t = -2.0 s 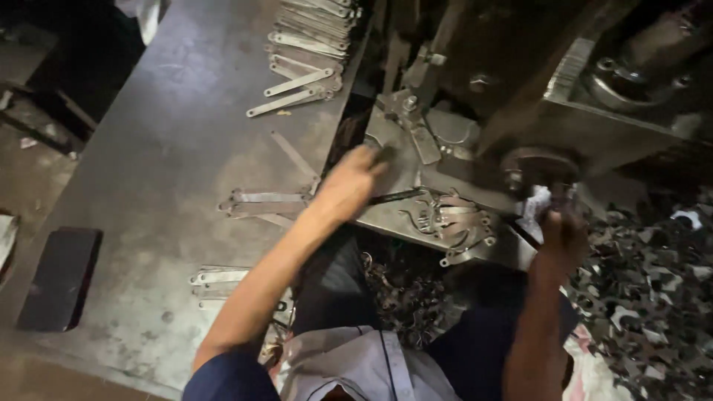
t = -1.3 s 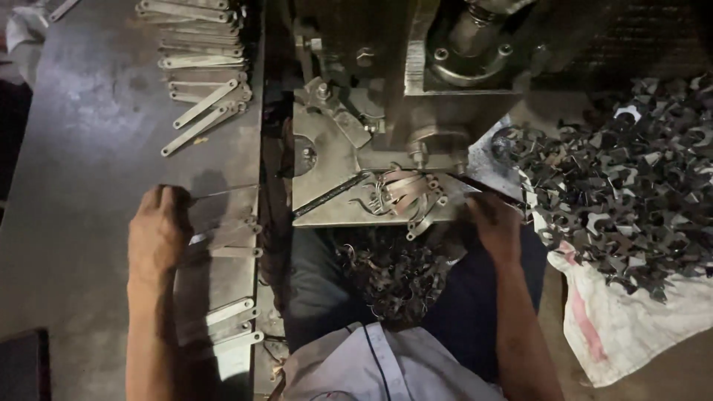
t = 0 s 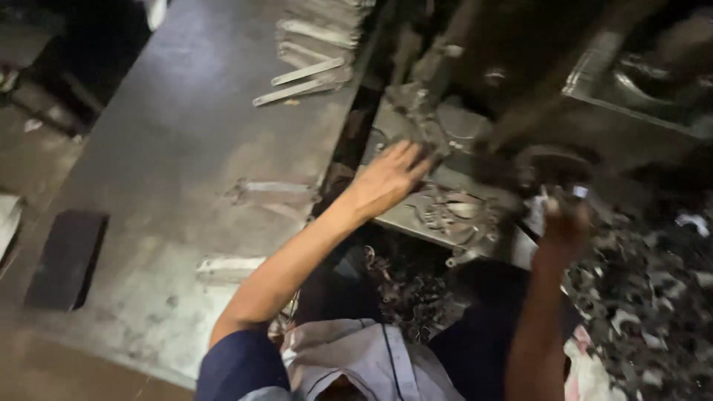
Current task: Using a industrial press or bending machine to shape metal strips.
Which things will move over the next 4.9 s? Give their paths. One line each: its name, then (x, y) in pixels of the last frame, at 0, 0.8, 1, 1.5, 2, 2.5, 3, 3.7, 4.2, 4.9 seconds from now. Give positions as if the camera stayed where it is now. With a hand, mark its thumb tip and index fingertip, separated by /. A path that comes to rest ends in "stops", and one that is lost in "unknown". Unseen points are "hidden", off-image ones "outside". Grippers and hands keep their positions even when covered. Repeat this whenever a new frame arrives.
flat metal strip with holes: (275, 187) (291, 167) (398, 175) (482, 169) hidden hidden hidden hidden hidden hidden
flat metal strip with holes: hidden hidden (259, 192) (259, 192) (259, 192) (272, 210) (377, 229) (474, 166) hidden hidden
flat metal strip with holes: hidden hidden hidden hidden hidden (278, 193) (278, 193) (278, 193) (281, 185) (350, 172)
left hand: (406, 177)/(419, 158) (277, 169)/(287, 149) (386, 163)/(393, 151) (457, 157)/(464, 147) (326, 185)/(333, 171) (248, 208)/(250, 196) (384, 189)/(388, 178) (457, 159)/(452, 152) (244, 195)/(250, 187) (319, 180)/(327, 158)
right hand: (564, 222)/(567, 218) (495, 233)/(503, 223) (468, 190)/(487, 167) (532, 190)/(551, 183) (561, 233)/(559, 232) (537, 252)/(540, 250) (485, 209)/(499, 196) (538, 191)/(562, 184) (531, 253)/(532, 246) (490, 205)/(502, 191)

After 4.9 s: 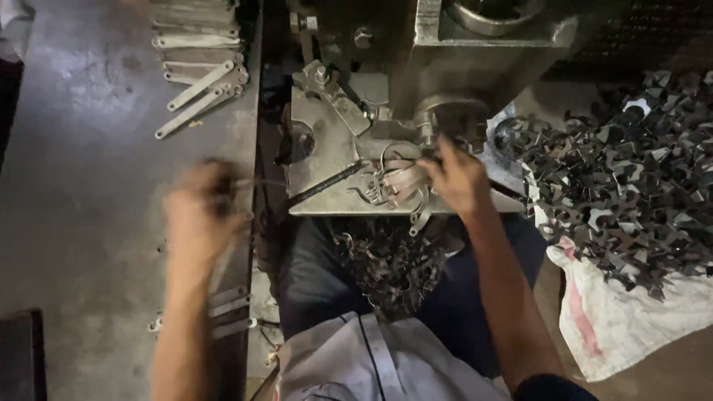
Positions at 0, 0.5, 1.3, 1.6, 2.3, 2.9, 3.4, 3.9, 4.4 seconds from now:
flat metal strip with holes: (254, 183) (420, 129) hidden hidden hidden hidden hidden hidden hidden
flat metal strip with holes: hidden (204, 235) (218, 233) (223, 232) (377, 162) (411, 132) hidden hidden hidden
flat metal strip with holes: hidden hidden hidden hidden (204, 240) (204, 240) (224, 237) (192, 223) (380, 159)
left hand: (238, 198)/(237, 174) (372, 125)/(381, 115) (204, 241)/(209, 212) (183, 236)/(180, 236) (352, 143)/(348, 137) (380, 135)/(379, 128) (208, 236)/(208, 222) (164, 238)/(169, 217) (351, 134)/(351, 127)
right hand: (425, 164)/(432, 147) (474, 144)/(472, 142) (500, 193)/(501, 186) (478, 194)/(484, 190) (419, 156)/(423, 145) (473, 143)/(506, 128) (481, 196)/(483, 188) (471, 187)/(479, 182) (411, 151)/(420, 141)

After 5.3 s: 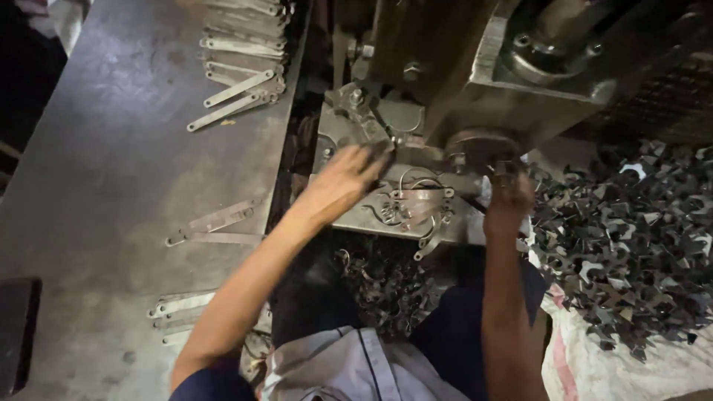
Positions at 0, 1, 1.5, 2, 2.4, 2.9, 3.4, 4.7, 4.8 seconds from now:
bunch of curved metal clamps: (418, 207) (382, 248) (372, 235) hidden hidden hidden hidden hidden hidden
flat metal strip with holes: (180, 336) (263, 317) (260, 313) (264, 310) (261, 246) (246, 239) (254, 233) (293, 249) (325, 248)
flat metal strip with holes: hidden hidden hidden hidden (260, 220) (235, 213) stops
flat metal strip with holes: hidden hidden hidden hidden (258, 209) (237, 200) stops
left hand: (364, 184)/(376, 159) (245, 294)/(218, 257) (242, 296)/(217, 259) (244, 283)/(226, 240) (255, 215)/(250, 183) (209, 253)/(206, 234) (203, 248)/(202, 228) (233, 239)/(231, 235) (265, 232)/(264, 228)
right hand: (494, 177)/(501, 167) (404, 268)/(407, 244) (368, 236)/(376, 199) (382, 303)/(378, 288) (379, 293)/(379, 279) (382, 295)/(381, 279) (439, 183)/(444, 177) (424, 257)/(415, 263) (423, 260)/(415, 267)

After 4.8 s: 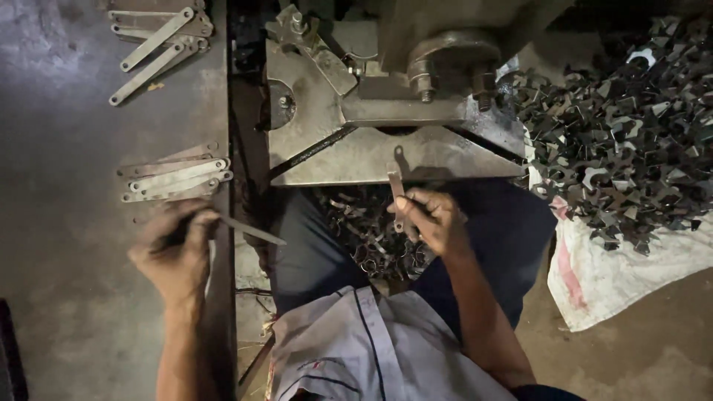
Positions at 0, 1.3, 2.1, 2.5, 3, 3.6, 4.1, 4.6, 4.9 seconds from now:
short brownish metal strip: (398, 202) hidden hidden (447, 166) (441, 126) hidden hidden (443, 156) hidden
flat metal strip with holes: (247, 229) (408, 77) hidden hidden hidden hidden hidden hidden hidden
flat metal strip with holes: (178, 187) (178, 187) (178, 187) (147, 189) (392, 82) hidden hidden hidden hidden
flat metal strip with holes: (178, 176) (178, 176) (178, 176) (178, 176) (178, 176) (178, 176) (171, 176) (149, 172) (322, 124)
left hand: (208, 209)/(205, 205) (369, 85)/(366, 67) (131, 228)/(128, 220) (93, 204)/(98, 203) (352, 61)/(352, 54) (321, 119)/(328, 88) (126, 191)/(120, 178) (130, 179)/(110, 160) (281, 104)/(286, 85)
right hand: (400, 203)/(392, 211) (472, 92)/(490, 74) (466, 144)/(471, 134) (455, 144)/(459, 136) (426, 96)/(430, 82) (478, 84)/(500, 75) (448, 147)/(458, 136) (438, 142)/(438, 130) (394, 96)/(412, 79)

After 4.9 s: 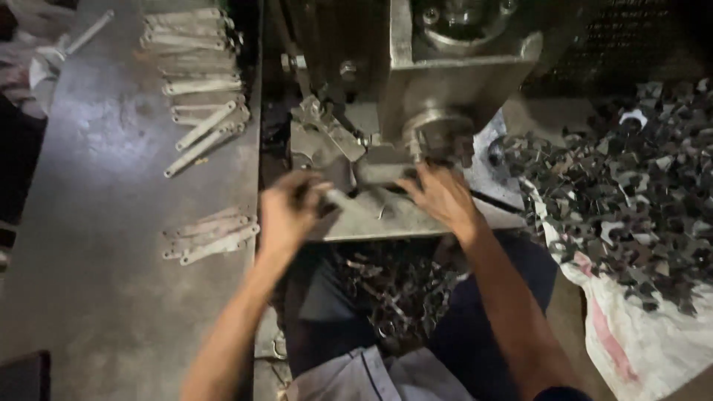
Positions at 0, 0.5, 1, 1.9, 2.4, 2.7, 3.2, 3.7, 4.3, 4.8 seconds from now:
short brownish metal strip: hidden hidden hidden (447, 168) hidden hidden hidden (451, 219) (463, 207) (456, 202)
flat metal strip with holes: (345, 203) (394, 150) hidden hidden hidden hidden hidden hidden hidden hidden
flat metal strip with holes: (221, 245) (221, 245) (221, 245) (247, 223) (405, 142) (405, 144) hidden hidden hidden hidden
flat metal strip with holes: hidden hidden hidden hidden (212, 223) (212, 223) (221, 231) (218, 230) (412, 156) hidden
left hand: (315, 188)/(320, 175) (370, 163)/(371, 146) (264, 242)/(267, 219) (221, 225)/(226, 203) (375, 141)/(380, 134) (361, 165)/(365, 139) (198, 258)/(193, 245) (199, 232)/(202, 217) (377, 146)/(380, 139) (328, 195)/(334, 171)
right hand: (406, 179)/(422, 166) (472, 158)/(474, 146) (487, 205)/(497, 203) (423, 194)/(433, 172) (466, 167)/(459, 155) (517, 140)/(496, 134) (469, 230)/(475, 221) (442, 240)/(441, 230) (461, 180)/(451, 177) (507, 157)/(516, 151)

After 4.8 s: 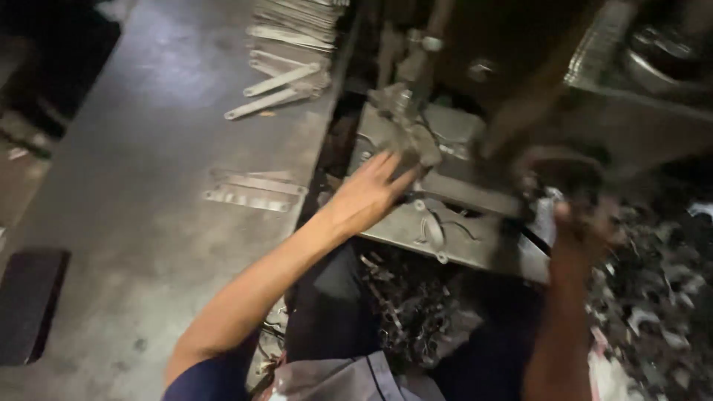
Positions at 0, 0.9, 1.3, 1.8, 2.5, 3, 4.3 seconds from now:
short brownish metal strip: (515, 241) (508, 228) (517, 245) (511, 251) (505, 259) (510, 249) hidden
flat metal strip with holes: (262, 184) (290, 183) (491, 188) (480, 157) hidden hidden hidden
flat metal strip with holes: (256, 175) (256, 175) (256, 175) (256, 175) (273, 175) (336, 204) hidden
flat metal strip with holes: (278, 191) (278, 191) (278, 191) (278, 191) (278, 191) hidden (259, 181)
left hand: (391, 191)/(405, 168) (272, 200)/(279, 176) (464, 158)/(465, 153) (442, 170)/(452, 154) (240, 184)/(237, 177) (325, 186)/(327, 175) (332, 189)/(337, 171)
right hand: (576, 209)/(585, 206) (493, 249)/(501, 228) (532, 217)/(518, 208) (564, 197)/(590, 184) (505, 279)/(519, 273) (489, 265)/(494, 248) (575, 252)/(579, 250)

